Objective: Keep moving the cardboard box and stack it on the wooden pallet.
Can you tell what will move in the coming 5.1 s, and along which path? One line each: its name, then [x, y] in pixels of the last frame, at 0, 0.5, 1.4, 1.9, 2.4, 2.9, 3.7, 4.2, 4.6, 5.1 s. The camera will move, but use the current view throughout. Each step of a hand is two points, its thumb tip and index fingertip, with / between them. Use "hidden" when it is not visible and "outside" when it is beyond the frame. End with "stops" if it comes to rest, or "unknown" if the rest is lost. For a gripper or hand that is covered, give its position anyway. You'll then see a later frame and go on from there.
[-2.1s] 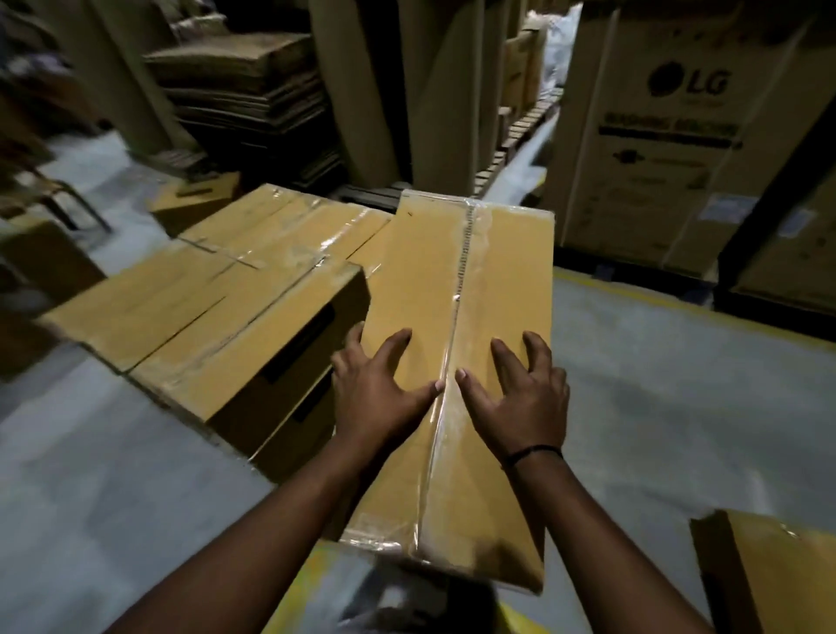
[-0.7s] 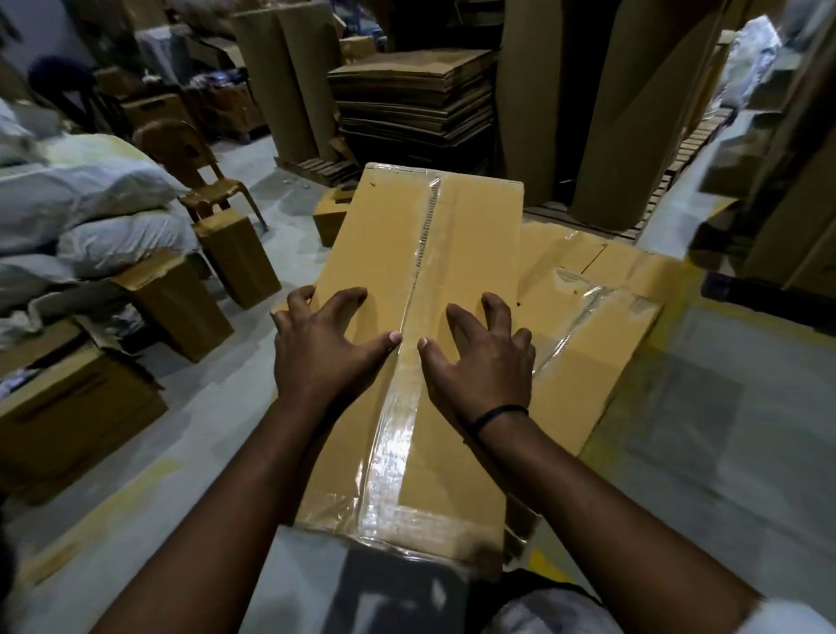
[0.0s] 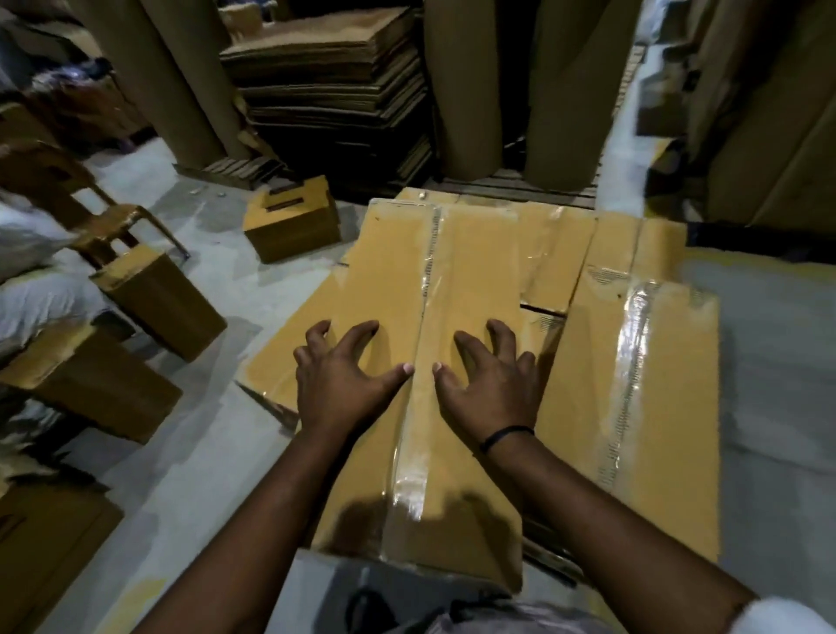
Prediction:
long taped brown cardboard box: [425, 379] [472, 363] [508, 368] [509, 362] [511, 363] [507, 363] [509, 363] [516, 364] [515, 362] [505, 352]
left hand: [411, 363]/[369, 319] [425, 338]/[405, 302] [423, 396]/[433, 345] [419, 403]/[424, 349] [417, 413]/[427, 358] [417, 413]/[422, 349] [414, 407]/[414, 342] [409, 418]/[408, 352] [407, 419]/[412, 382] [393, 454]/[410, 411]
right hand: [440, 365]/[460, 335] [444, 341]/[476, 322] [477, 407]/[519, 374] [481, 418]/[521, 406] [486, 423]/[524, 408] [480, 454]/[519, 406] [462, 455]/[522, 402] [449, 441]/[518, 404] [451, 438]/[493, 411] [428, 440]/[450, 408]

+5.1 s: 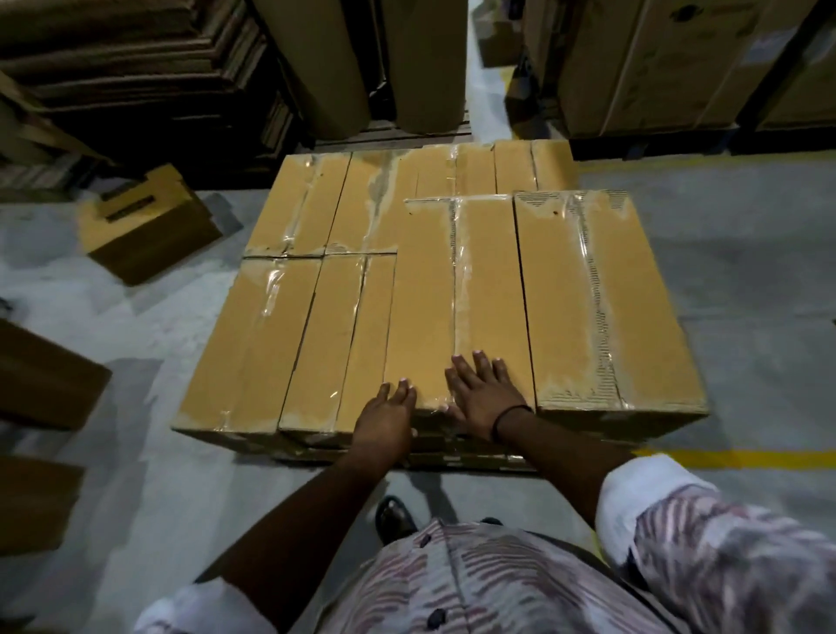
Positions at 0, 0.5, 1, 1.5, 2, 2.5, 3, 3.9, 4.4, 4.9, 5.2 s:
long taped brown cardboard box: [33, 503] [33, 503] [33, 503] [33, 503] [33, 503] [33, 503] [33, 503] [33, 503] outside outside outside
left hand: [412, 430]/[413, 381] [414, 445]/[413, 389] [410, 438]/[414, 386] [338, 457]/[311, 410] [136, 564]/[95, 533] [1, 630]/outside outside outside outside outside outside
right hand: [445, 402]/[451, 364] [437, 398]/[448, 363] [440, 421]/[443, 385] [353, 420]/[357, 376] [153, 479]/[162, 434] outside/[2, 505] outside outside outside outside outside

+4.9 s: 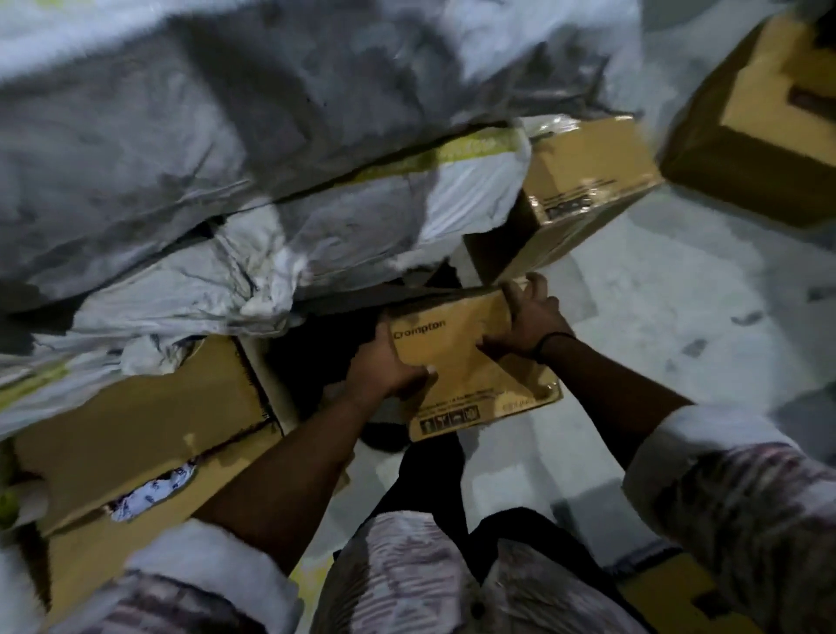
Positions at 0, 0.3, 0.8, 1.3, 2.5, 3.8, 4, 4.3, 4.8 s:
long taped brown cardboard box: [470, 359] [571, 409] outside outside outside outside outside outside outside
left hand: [439, 370]/[395, 325] [557, 456]/[536, 383] outside outside outside outside outside outside outside
right hand: [477, 346]/[501, 283] [637, 460]/[695, 404] outside outside outside outside outside outside outside

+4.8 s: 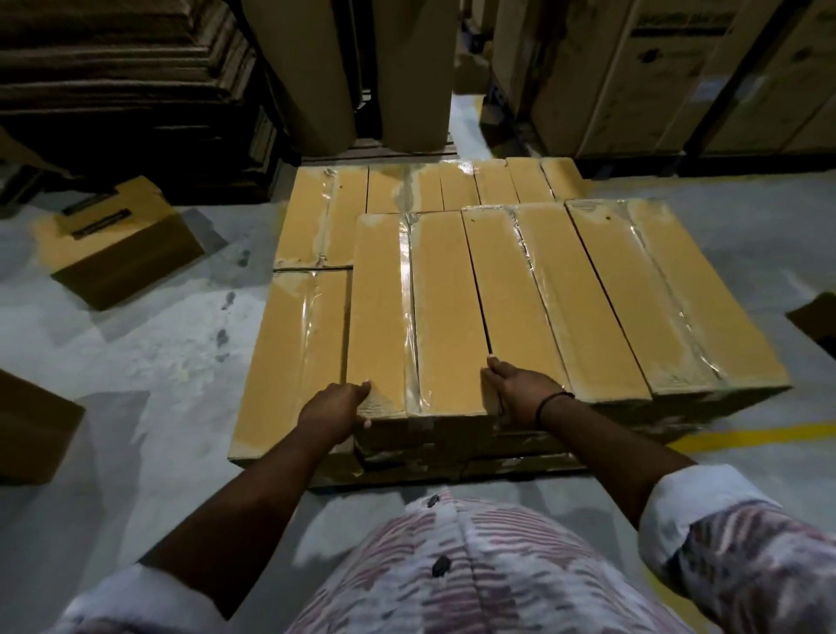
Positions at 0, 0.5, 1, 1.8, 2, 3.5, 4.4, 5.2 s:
long taped brown cardboard box: [415, 314] [413, 313] [414, 310] [413, 309] [412, 309] [413, 311] [401, 300] [401, 300]
left hand: [367, 421]/[367, 378] [369, 420]/[368, 377] [367, 412]/[366, 373] [369, 412]/[368, 375] [369, 412]/[368, 375] [369, 414]/[366, 374] [323, 446]/[282, 421] outside
right hand: [502, 422]/[484, 361] [500, 413]/[487, 370] [496, 408]/[487, 375] [516, 403]/[488, 367] [512, 406]/[488, 373] [498, 412]/[495, 381] [370, 408]/[358, 381] [9, 507]/[15, 477]

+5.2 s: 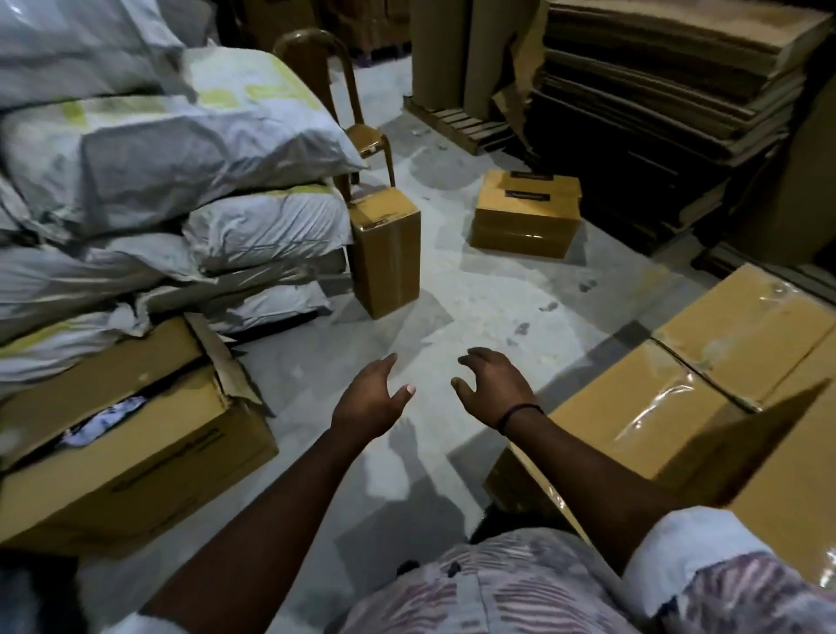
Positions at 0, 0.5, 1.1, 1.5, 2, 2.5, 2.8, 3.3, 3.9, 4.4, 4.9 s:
long taped brown cardboard box: [385, 251] [385, 251] [385, 251] [385, 251] [383, 251] [394, 255] [439, 240] [549, 229] [736, 314] [705, 385] [702, 384]
left hand: [410, 382]/[392, 352] [381, 306]/[362, 289] [376, 210]/[364, 206] [380, 179]/[374, 188] [370, 201]/[365, 209] [387, 196]/[365, 189] [413, 180]/[402, 154] [497, 179]/[505, 128] [605, 244]/[621, 175] [616, 339]/[603, 328] [633, 337]/[628, 305]
right hand: [456, 379]/[462, 360] [416, 300]/[422, 288] [411, 212]/[418, 210] [406, 189]/[414, 189] [396, 192]/[406, 189] [401, 192]/[424, 181] [433, 182]/[467, 163] [517, 188]/[576, 156] [666, 299]/[780, 305] [648, 383]/[710, 413] [642, 374]/[713, 398]

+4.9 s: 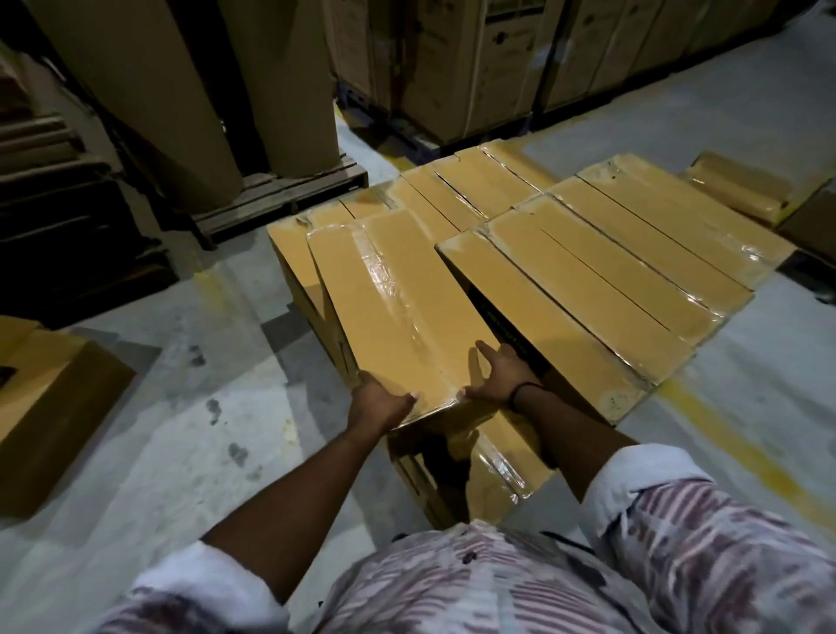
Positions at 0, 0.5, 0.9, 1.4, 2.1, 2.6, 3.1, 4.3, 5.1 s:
long taped brown cardboard box: [402, 320] [419, 336] [450, 353] [444, 373] [445, 373] [442, 367] stops
left hand: [418, 390]/[358, 373] [475, 433]/[411, 389] [544, 477]/[468, 426] [549, 541]/[498, 493] [529, 527]/[513, 496] [518, 528]/[501, 477] [514, 525]/[497, 465] [522, 525]/[496, 471] [524, 508]/[480, 483]
right hand: [458, 394]/[479, 342] [516, 410]/[519, 357] [604, 448]/[585, 406] [648, 450]/[608, 426] [638, 434]/[623, 424] [628, 433]/[616, 421] [623, 430]/[616, 421] [629, 427]/[612, 419] [622, 430]/[615, 424]

